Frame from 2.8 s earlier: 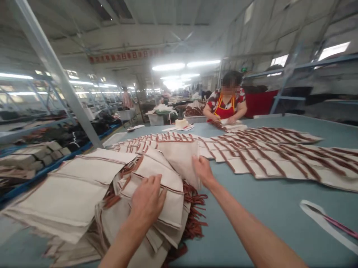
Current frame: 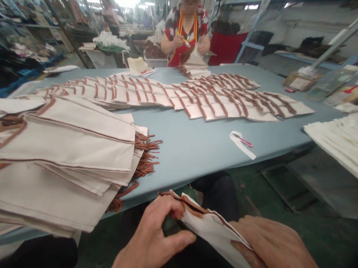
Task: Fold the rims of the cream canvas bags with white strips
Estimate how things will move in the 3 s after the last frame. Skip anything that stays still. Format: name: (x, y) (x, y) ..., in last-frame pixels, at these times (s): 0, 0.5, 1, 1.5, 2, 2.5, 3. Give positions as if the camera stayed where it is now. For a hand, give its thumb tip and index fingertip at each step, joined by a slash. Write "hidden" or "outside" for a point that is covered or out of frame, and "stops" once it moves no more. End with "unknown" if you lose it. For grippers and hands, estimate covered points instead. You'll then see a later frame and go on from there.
cream canvas bag with brown lining: (211, 231) (199, 236) (167, 238) (153, 234) (161, 248) (156, 235) (148, 237)
left hand: (184, 224)/(180, 217) (179, 229)/(172, 215) (153, 252)/(160, 246) (158, 248)/(163, 261) (156, 249)/(162, 258) (165, 239)/(163, 253) (153, 224)/(151, 246)
right hand: (239, 231)/(226, 235) (215, 243)/(206, 244) (186, 241)/(184, 248) (163, 258)/(173, 257) (161, 247)/(173, 253) (170, 237)/(174, 249) (159, 237)/(160, 253)

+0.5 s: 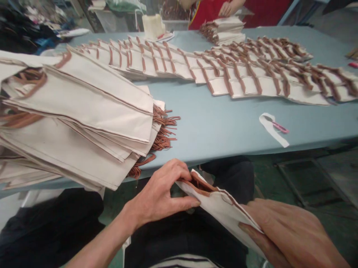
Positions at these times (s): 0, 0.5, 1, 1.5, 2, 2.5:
cream canvas bag with brown lining: (224, 211) (187, 206) (171, 200) (181, 214) (175, 202) (166, 203)
left hand: (198, 200)/(192, 188) (173, 216)/(180, 212) (177, 213)/(181, 224) (175, 214)/(180, 222) (185, 207)/(182, 218) (173, 193)/(169, 210)
right hand: (246, 220)/(233, 219) (209, 212)/(203, 217) (183, 222)/(191, 223) (185, 213)/(192, 219) (189, 206)/(193, 216) (178, 204)/(178, 217)

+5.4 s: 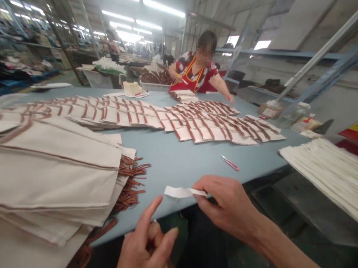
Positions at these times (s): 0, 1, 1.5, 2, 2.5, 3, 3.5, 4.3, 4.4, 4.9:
white fabric strip: (183, 192) (140, 255) outside outside outside outside outside outside outside outside
left hand: (170, 223)/(159, 195) outside outside unknown
right hand: (198, 190)/(196, 199) (124, 252)/outside (142, 260)/outside outside outside outside outside outside outside outside

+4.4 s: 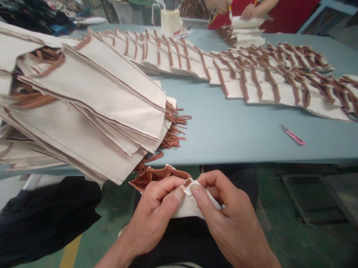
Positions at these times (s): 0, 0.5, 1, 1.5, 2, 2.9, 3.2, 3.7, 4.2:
cream canvas bag with brown lining: (176, 195) (180, 194) (180, 196) (178, 213) (179, 225) (171, 255) (183, 243) (195, 238) (200, 234)
white fabric strip: (199, 192) (201, 194) (200, 198) (185, 215) (191, 232) outside (191, 259) (201, 261) (209, 252)
left hand: (185, 187)/(198, 194) (192, 190)/(191, 201) (181, 190)/(187, 203) (173, 200)/(179, 212) (173, 192)/(171, 208) (190, 246)/(145, 246) (177, 216)/(182, 226) (194, 231)/(195, 232) (194, 225)/(199, 219)
right hand: (194, 185)/(194, 194) (196, 185)/(195, 195) (190, 187)/(194, 197) (181, 190)/(186, 205) (186, 178)/(189, 184) (179, 239)/(217, 240) (195, 219)/(222, 232) (205, 223)/(212, 229) (213, 219)/(214, 224)

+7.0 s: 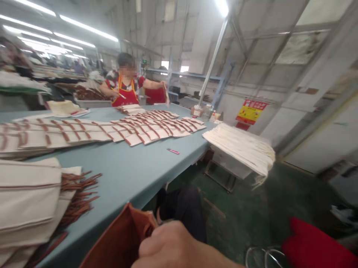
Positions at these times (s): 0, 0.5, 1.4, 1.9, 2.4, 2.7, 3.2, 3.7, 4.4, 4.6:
cream canvas bag with brown lining: (123, 242) (94, 260) (113, 261) outside (105, 251) (108, 245) (106, 243) (91, 262) outside (112, 246)
right hand: outside (116, 250)/(146, 223) (123, 232)/(138, 232) (96, 262)/(105, 257) (116, 230)/(118, 232) (122, 222)/(121, 228) (120, 227)/(115, 232) (111, 244)/(105, 252) (114, 244)/(110, 254) (127, 230)/(128, 230)

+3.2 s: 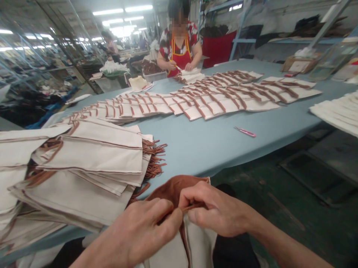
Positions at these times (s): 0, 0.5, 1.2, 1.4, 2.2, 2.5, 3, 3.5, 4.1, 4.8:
cream canvas bag with brown lining: (182, 231) (171, 241) (175, 251) (188, 237) (203, 222) (202, 232) (199, 236) (196, 245) stops
left hand: (167, 215)/(180, 219) (159, 234)/(164, 234) (172, 234)/(159, 251) (169, 233)/(157, 254) (204, 248)/(197, 222) (207, 226)/(197, 224) (198, 210)/(190, 216) (180, 211)/(180, 222) (191, 225)/(185, 233) (186, 220)/(181, 234)
right hand: (193, 218)/(189, 222) (186, 233)/(182, 240) (189, 235)/(187, 245) (199, 222)/(201, 223) (213, 216)/(219, 222) (205, 209)/(215, 214) (199, 207)/(210, 210) (197, 208)/(207, 221) (196, 216)/(201, 222) (196, 211)/(198, 227)

